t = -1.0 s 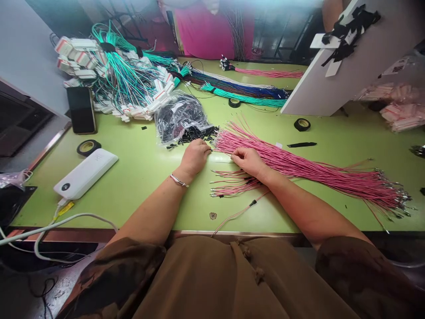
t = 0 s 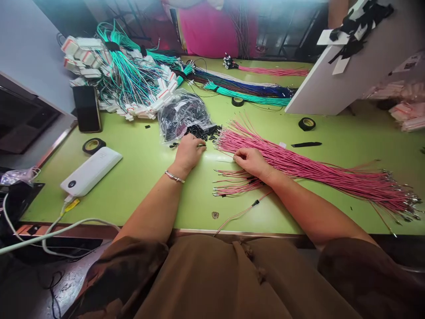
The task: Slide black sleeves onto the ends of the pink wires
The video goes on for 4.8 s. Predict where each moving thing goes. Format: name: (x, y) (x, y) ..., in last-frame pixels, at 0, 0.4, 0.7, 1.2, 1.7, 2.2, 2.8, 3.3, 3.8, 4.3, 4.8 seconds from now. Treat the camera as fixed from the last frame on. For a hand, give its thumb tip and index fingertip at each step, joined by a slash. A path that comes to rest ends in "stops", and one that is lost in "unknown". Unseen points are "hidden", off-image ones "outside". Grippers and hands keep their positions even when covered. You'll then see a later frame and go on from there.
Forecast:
pink wire: (229, 154) (229, 156) (229, 157) (229, 159) (230, 157) (228, 160) (233, 175) hidden hidden hidden hidden
black sleeve: (203, 145) (206, 143) (215, 148) (222, 157) (224, 156) (228, 161) hidden hidden hidden hidden hidden
left hand: (203, 147)/(205, 146) (207, 145)/(208, 145) (217, 150)/(217, 149) (224, 159)/(224, 156) (226, 156)/(222, 156) (233, 160)/(228, 157) (181, 145)/(187, 146) (182, 148)/(186, 139) (202, 141)/(208, 134) (202, 146)/(208, 145) (207, 148)/(208, 149)
right hand: (235, 158)/(233, 161) (234, 158)/(233, 162) (234, 159)/(233, 163) (233, 159)/(232, 163) (233, 157)/(235, 162) (229, 161)/(228, 161) (241, 174)/(252, 176) (242, 176)/(248, 178) (243, 174)/(245, 177) (235, 158)/(236, 159) (231, 160)/(233, 161)

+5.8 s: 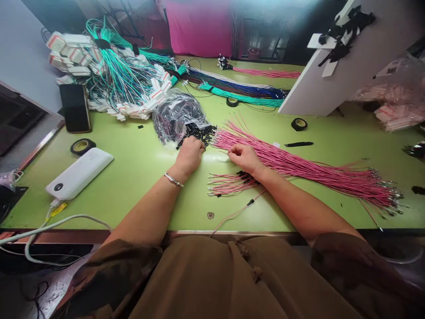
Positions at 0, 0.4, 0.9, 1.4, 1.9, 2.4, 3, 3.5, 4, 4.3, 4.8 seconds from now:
pink wire: (224, 152) (224, 150) (224, 157) (227, 161) (231, 174) hidden hidden hidden hidden hidden hidden
black sleeve: (203, 147) (211, 148) (219, 155) (229, 160) hidden hidden hidden hidden hidden hidden hidden
pink wire: hidden hidden hidden hidden hidden (226, 153) (226, 156) (226, 157) (228, 159) (229, 161) (234, 165)
black sleeve: hidden hidden hidden hidden hidden hidden (211, 151) (219, 154) (226, 159) (226, 160) (230, 163)
left hand: (203, 149)/(204, 151) (211, 148)/(211, 148) (222, 156)/(220, 156) (226, 161)/(225, 161) (222, 173)/(224, 174) (199, 147)/(202, 148) (208, 153)/(212, 155) (220, 156)/(221, 153) (226, 161)/(225, 157) (226, 160)/(223, 158) (229, 162)/(228, 161)
right hand: (229, 155)/(230, 157) (229, 154)/(232, 158) (228, 156)/(231, 160) (228, 156)/(228, 159) (243, 169)/(239, 166) (231, 159)/(230, 157) (233, 159)/(233, 159) (233, 159)/(234, 160) (229, 161)/(230, 163) (233, 163)/(233, 165) (233, 154)/(232, 158)

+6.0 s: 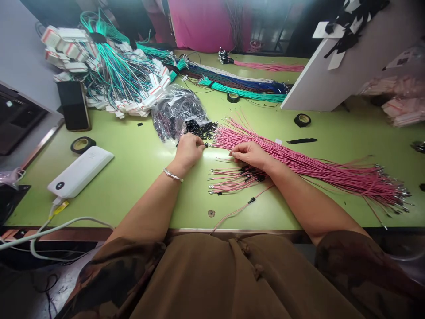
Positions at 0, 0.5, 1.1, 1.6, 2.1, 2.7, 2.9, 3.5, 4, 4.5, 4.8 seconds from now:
pink wire: (226, 153) (228, 151) (228, 156) (229, 158) (229, 159) (236, 168) hidden hidden hidden hidden hidden
black sleeve: (206, 145) (219, 150) (220, 154) (221, 156) (228, 159) hidden hidden hidden hidden hidden hidden
pink wire: hidden hidden hidden hidden hidden hidden (234, 151) (222, 154) (218, 159) (223, 151) (223, 151)
black sleeve: hidden hidden hidden hidden hidden hidden hidden hidden (202, 141) (208, 145) (210, 146)
left hand: (203, 147)/(204, 149) (214, 153)/(215, 153) (213, 153)/(216, 155) (217, 153)/(218, 158) (224, 158)/(225, 160) (223, 167)/(228, 170) (224, 178)/(229, 182) (203, 148)/(204, 149) (199, 143)/(204, 143) (208, 143)/(207, 143) (211, 144)/(209, 144)
right hand: (231, 156)/(230, 157) (233, 155)/(233, 157) (235, 159)/(234, 162) (236, 159)/(235, 162) (231, 161)/(229, 158) (256, 167)/(257, 168) (241, 152)/(242, 156) (230, 154)/(231, 153) (226, 157)/(226, 157) (231, 154)/(230, 158) (231, 154)/(228, 158)

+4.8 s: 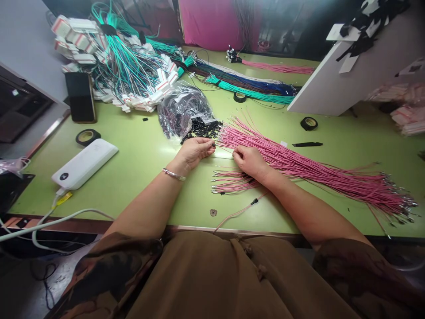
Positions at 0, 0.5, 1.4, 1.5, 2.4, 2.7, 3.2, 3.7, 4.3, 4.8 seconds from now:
pink wire: (227, 151) (227, 150) (228, 155) (231, 160) hidden hidden hidden hidden hidden hidden
black sleeve: (214, 144) (215, 145) (227, 154) hidden hidden hidden hidden hidden hidden hidden
small bunch of sleeved pink wires: (243, 182) (243, 182) (243, 182) (243, 182) (238, 174) (252, 179) (249, 179) (260, 187) (258, 195) (259, 202)
left hand: (216, 143)/(214, 143) (217, 143)/(215, 143) (226, 151)/(231, 149) (224, 156)/(231, 156) (234, 173)/(230, 177) (241, 181)/(230, 188) (246, 181)/(232, 186) (244, 186)/(232, 192) (235, 190)/(225, 197) (244, 205)/(240, 214)
right hand: (235, 154)/(232, 158) (236, 155)/(233, 158) (230, 158)/(228, 158) (238, 161)/(236, 162) (238, 170)/(240, 172) (260, 175)/(258, 176) (244, 178)/(241, 179) (270, 182)/(267, 183) (271, 191)/(272, 195) (230, 164)/(229, 163)

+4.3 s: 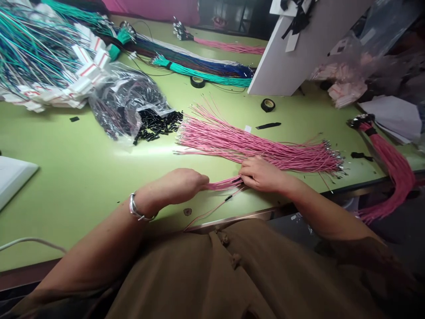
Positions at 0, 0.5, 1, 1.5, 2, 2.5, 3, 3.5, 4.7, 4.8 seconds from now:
small bunch of sleeved pink wires: (229, 183) (229, 192) (214, 197) stops
pink wire: hidden (188, 157) (186, 154) (187, 152) (191, 148) (191, 151) (193, 152) (193, 159) (196, 166) (196, 166)
black sleeve: hidden hidden hidden hidden (179, 144) (183, 151) (192, 153) hidden hidden hidden
black sleeve: hidden hidden hidden hidden hidden hidden hidden hidden (158, 134) (168, 134)
left hand: (206, 185)/(197, 194) (217, 197)/(215, 207) (155, 136)/(159, 138) (160, 138)/(166, 139) (181, 146)/(182, 143) (187, 151)/(186, 148) (196, 154)/(188, 156) (195, 162)/(189, 160) (156, 137)/(160, 137) (166, 138)/(169, 136)
right hand: (241, 176)/(244, 181) (197, 158)/(197, 158) (193, 157)/(195, 157) (195, 152)/(195, 155) (200, 149)/(205, 150) (201, 152)/(203, 153) (194, 147)/(197, 155) (200, 166)/(203, 170) (195, 154)/(198, 154) (193, 151)/(196, 155)

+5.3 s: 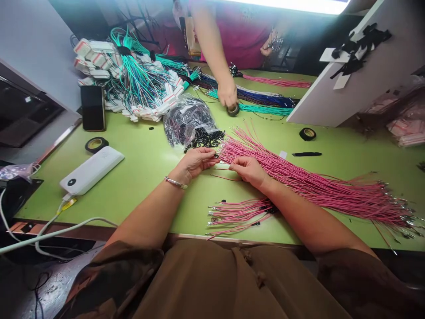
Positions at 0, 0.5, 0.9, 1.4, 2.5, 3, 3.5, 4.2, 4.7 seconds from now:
black sleeve: (216, 156) (217, 158) (223, 162) (227, 168) hidden hidden hidden hidden hidden
pink wire: hidden hidden hidden hidden (227, 160) (228, 161) (228, 162) (228, 166) (232, 190)
black sleeve: hidden hidden hidden hidden hidden (213, 150) (220, 159) (228, 168) (251, 194)
left hand: (218, 153)/(214, 153) (214, 155)/(214, 154) (225, 162)/(220, 161) (229, 170)/(228, 168) (194, 150)/(197, 149) (212, 153)/(213, 153) (223, 158)/(220, 159) (233, 164)/(228, 163) (217, 168)/(219, 171)
right hand: (229, 166)/(232, 170) (230, 166)/(233, 169) (229, 166)/(235, 171) (226, 167)/(228, 171) (233, 165)/(231, 165) (233, 164)/(232, 168) (233, 165)/(233, 169) (230, 171)/(228, 171) (233, 161)/(234, 159)

